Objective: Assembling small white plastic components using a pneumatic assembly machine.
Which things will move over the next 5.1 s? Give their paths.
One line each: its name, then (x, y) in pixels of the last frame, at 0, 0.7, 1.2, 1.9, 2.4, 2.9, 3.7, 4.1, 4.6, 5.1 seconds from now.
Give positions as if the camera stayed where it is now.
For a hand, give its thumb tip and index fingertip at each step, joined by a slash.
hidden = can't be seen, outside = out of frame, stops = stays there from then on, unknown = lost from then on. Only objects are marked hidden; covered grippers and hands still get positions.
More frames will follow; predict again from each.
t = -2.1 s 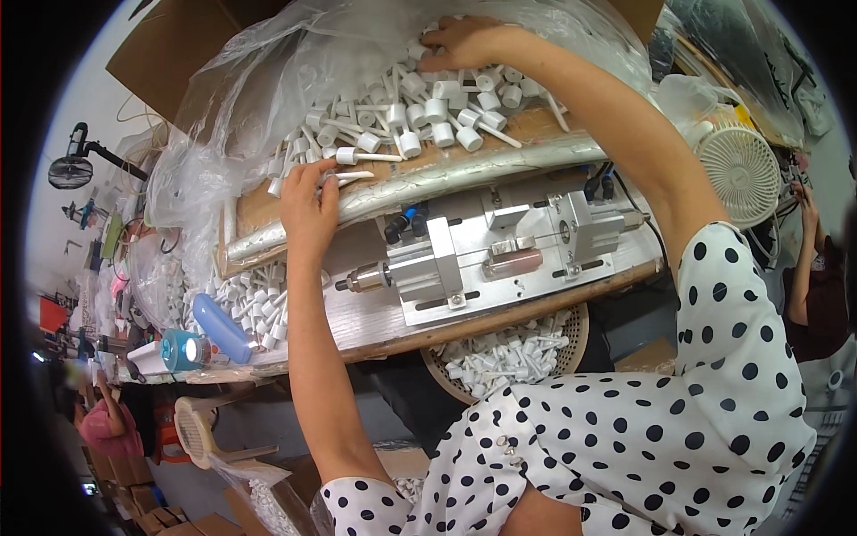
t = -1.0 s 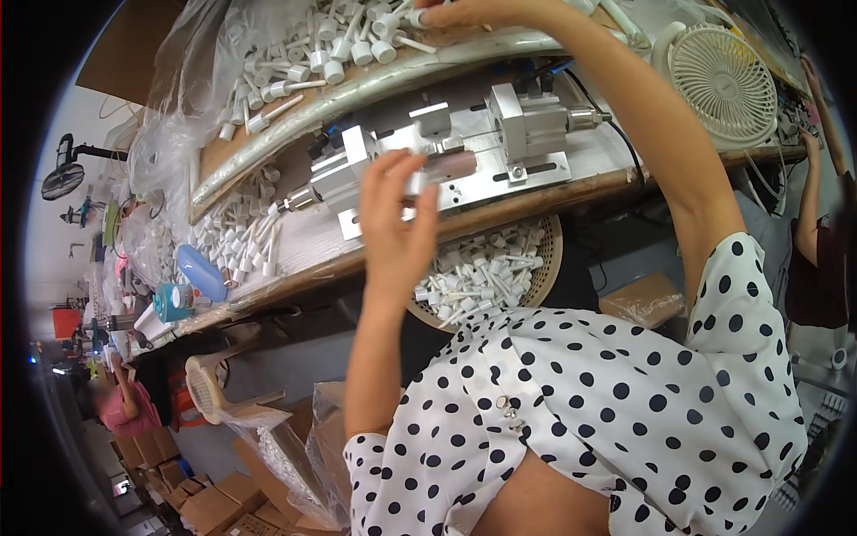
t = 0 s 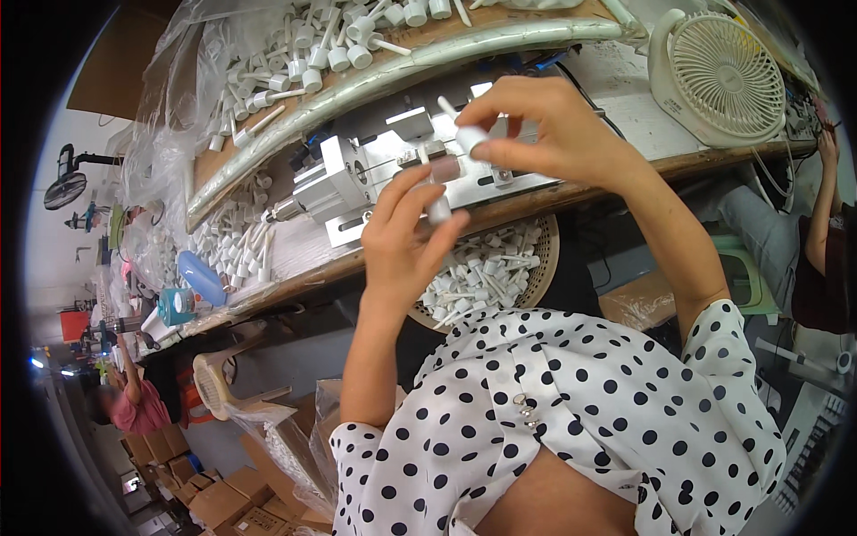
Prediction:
white plastic applicator wand: hidden (359, 48) (423, 171) (432, 166) hidden hidden hidden hidden hidden hidden
white plastic applicator wand: hidden hidden hidden (377, 30) (427, 154) (437, 189) hidden hidden hidden hidden
white plastic applicator wand: hidden hidden hidden hidden (325, 40) (317, 130) (419, 143) (416, 204) hidden hidden
white plastic applicator wand: hidden hidden hidden hidden hidden hidden (391, 21) (434, 193) hidden hidden
white plastic applicator wand: hidden hidden hidden hidden hidden hidden hidden hidden (302, 79) (426, 173)
left hand: (439, 203)/(429, 180) (369, 54)/(348, 45) (439, 187)/(428, 169) (439, 156)/(426, 144) (324, 58)/(327, 43) (331, 139)/(322, 125) (452, 184)/(440, 168) (431, 212)/(417, 196) (309, 78)/(294, 76) (434, 189)/(426, 171)
right hand: (476, 149)/(468, 128) (428, 175)/(426, 155) (375, 26)/(383, 19) (398, 30)/(408, 23) (435, 203)/(440, 178) (398, 148)/(395, 122) (398, 25)/(386, 8) (444, 189)/(439, 175) (426, 174)/(412, 168) (371, 47)/(351, 41)

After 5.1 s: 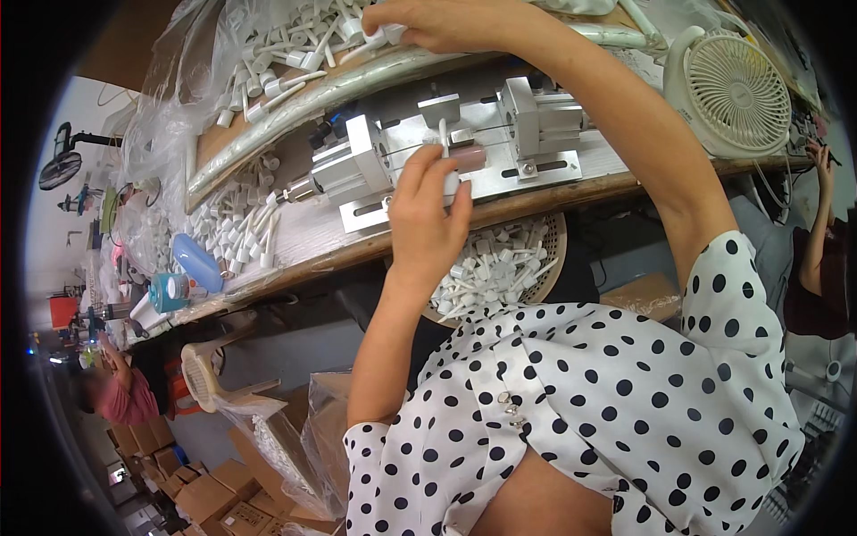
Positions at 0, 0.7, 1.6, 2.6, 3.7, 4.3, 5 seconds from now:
white plastic applicator wand: (447, 163) (461, 177) hidden hidden hidden hidden hidden
white plastic applicator wand: (379, 39) (472, 145) (481, 242) hidden hidden hidden hidden
white plastic applicator wand: hidden hidden (437, 18) (445, 140) hidden hidden hidden
white plastic applicator wand: (269, 105) (269, 105) (269, 105) (277, 105) (456, 158) hidden hidden
white plastic applicator wand: hidden hidden hidden (481, 6) (491, 100) (448, 165) hidden
white plastic applicator wand: hidden hidden hidden hidden hidden (288, 72) (427, 188)
left hand: (454, 180)/(447, 161) (366, 112)/(364, 99) (468, 175)/(459, 156) (264, 111)/(267, 98) (456, 155)/(441, 132) (300, 82)/(291, 72) (450, 204)/(434, 191)
right hand: (399, 33)/(379, 26) (473, 171)/(484, 141) (453, 20)/(441, 20) (465, 182)/(467, 174) (509, 119)/(497, 97) (465, 183)/(457, 171) (361, 57)/(352, 36)

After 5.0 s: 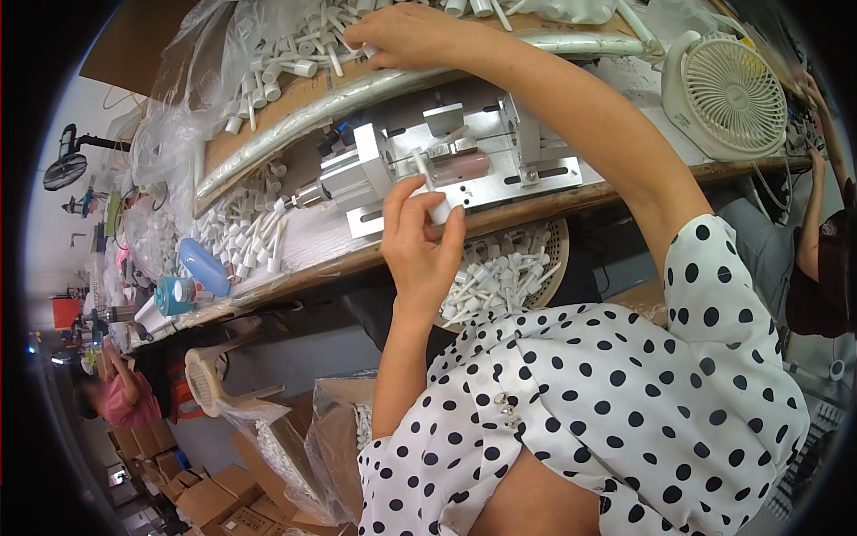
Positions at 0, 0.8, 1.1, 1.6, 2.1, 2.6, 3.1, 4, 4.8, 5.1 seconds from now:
white plastic applicator wand: (433, 194) (454, 177) (455, 274) hidden hidden hidden hidden hidden hidden hidden
white plastic applicator wand: (362, 52) (504, 148) (455, 169) (455, 151) (463, 134) (454, 129) (444, 123) (432, 263) (481, 260) (473, 258)
left hand: (455, 210)/(440, 197) (469, 191)/(463, 177) (463, 277)/(457, 266) (451, 312)/(446, 299) (454, 308)/(446, 295) (457, 307)/(449, 292) (450, 308)/(443, 296) (423, 280)/(405, 246) (488, 257)/(501, 244) (471, 261)/(488, 244)
right hand: (368, 64)/(359, 44) (512, 173)/(505, 145) (465, 207)/(465, 182) (464, 202)/(470, 178) (482, 124)/(491, 117) (486, 130)/(494, 108) (490, 134)/(499, 125) (479, 232)/(480, 216) (487, 230)/(486, 224) (481, 235)/(474, 232)

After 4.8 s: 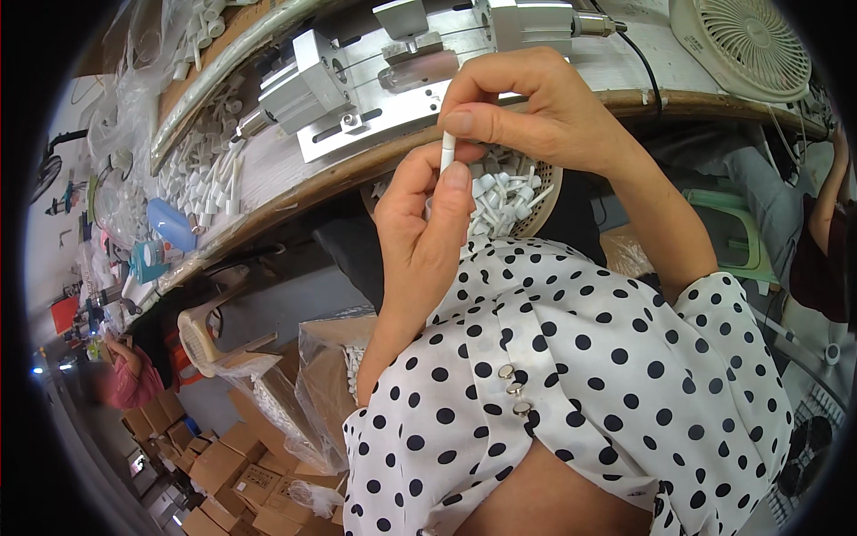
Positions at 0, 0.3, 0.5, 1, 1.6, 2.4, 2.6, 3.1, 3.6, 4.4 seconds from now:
white plastic applicator wand: (445, 167) (435, 166) (429, 168) (405, 198) (461, 227) (439, 191) (439, 204) (425, 208) (455, 217) (453, 179)
left hand: (454, 164)/(474, 150) (431, 169)/(457, 150) (427, 173)/(449, 152) (410, 185)/(422, 183) (462, 231)/(456, 226) (434, 184)/(452, 177) (423, 180)/(452, 175) (410, 177)/(446, 175) (472, 219)/(470, 225) (449, 184)/(468, 177)
right hand: (449, 126)/(450, 124) (441, 133)/(435, 133) (429, 136)/(426, 139) (444, 169)/(452, 150) (491, 224)/(510, 212) (410, 140)/(490, 179) (403, 128)/(495, 181) (438, 160)/(454, 153) (501, 203)/(513, 187) (449, 142)/(490, 180)

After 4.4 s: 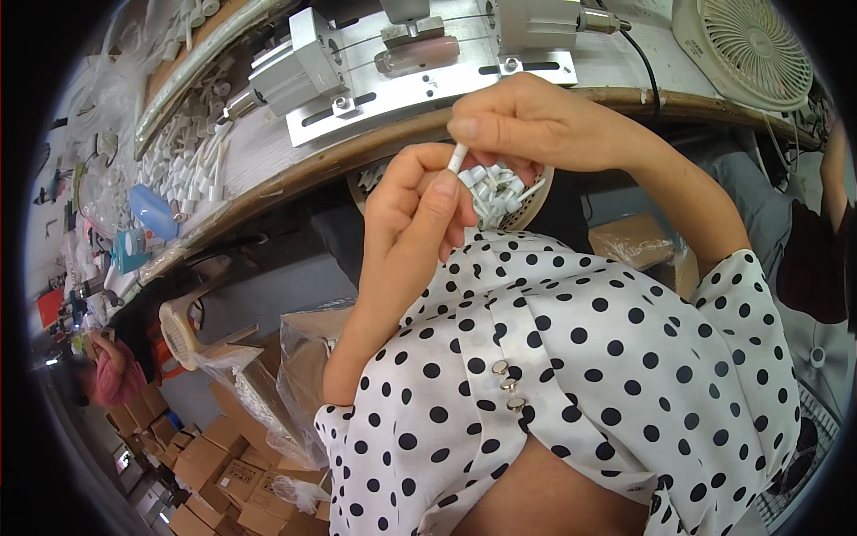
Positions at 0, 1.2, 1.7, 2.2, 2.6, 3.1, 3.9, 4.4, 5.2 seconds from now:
white plastic applicator wand: (453, 167) (429, 197) (417, 182) (428, 206) (466, 210) (441, 175) (394, 181) (201, 171) (183, 192)
left hand: (448, 173)/(466, 167) (398, 163)/(453, 156) (412, 173)/(446, 169) (436, 205)/(429, 206) (459, 216)/(454, 214) (437, 181)/(443, 170) (362, 151)/(395, 136) (214, 167)/(190, 158) (190, 189)/(186, 195)
right hand: (453, 128)/(490, 171) (416, 110)/(440, 134) (428, 145)/(435, 132) (457, 198)/(475, 172) (479, 207)/(497, 196) (476, 155)/(476, 159) (473, 230)/(470, 226) (520, 189)/(511, 177) outside

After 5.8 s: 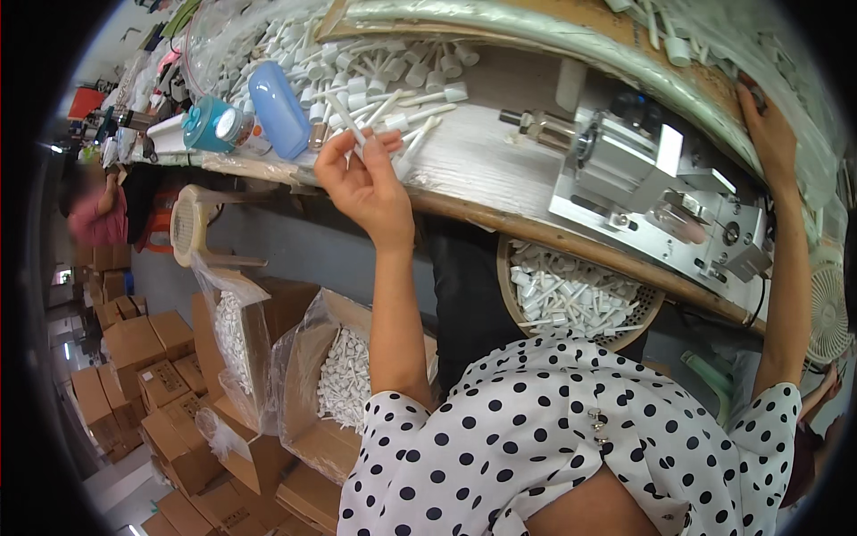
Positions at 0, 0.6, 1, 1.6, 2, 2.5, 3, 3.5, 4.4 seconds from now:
white plastic applicator wand: (358, 135) (543, 239) (564, 238) (423, 121) (424, 123) hidden hidden hidden hidden
white plastic applicator wand: hidden hidden hidden (750, 92) (707, 222) (677, 242) (603, 225) (591, 248) (674, 193)
white plastic applicator wand: hidden hidden hidden hidden (695, 265) (672, 294) (682, 273) (671, 221) hidden
left hand: (378, 144)/(355, 136) (502, 259)/(521, 130) (562, 272)/(546, 190) (406, 133)/(411, 108) (429, 119)/(424, 96) (674, 216)/(678, 189) (603, 219)/(602, 184) (566, 243)/(575, 223) (662, 238)/(680, 216)
right hand: (741, 87)/(743, 75) (740, 79)/(740, 70) (736, 80)/(738, 70) (747, 99)/(749, 92) (696, 277)/(708, 268) (670, 309)/(684, 299) (677, 298)/(686, 284) (669, 239)/(679, 232) (760, 174)/(755, 158)

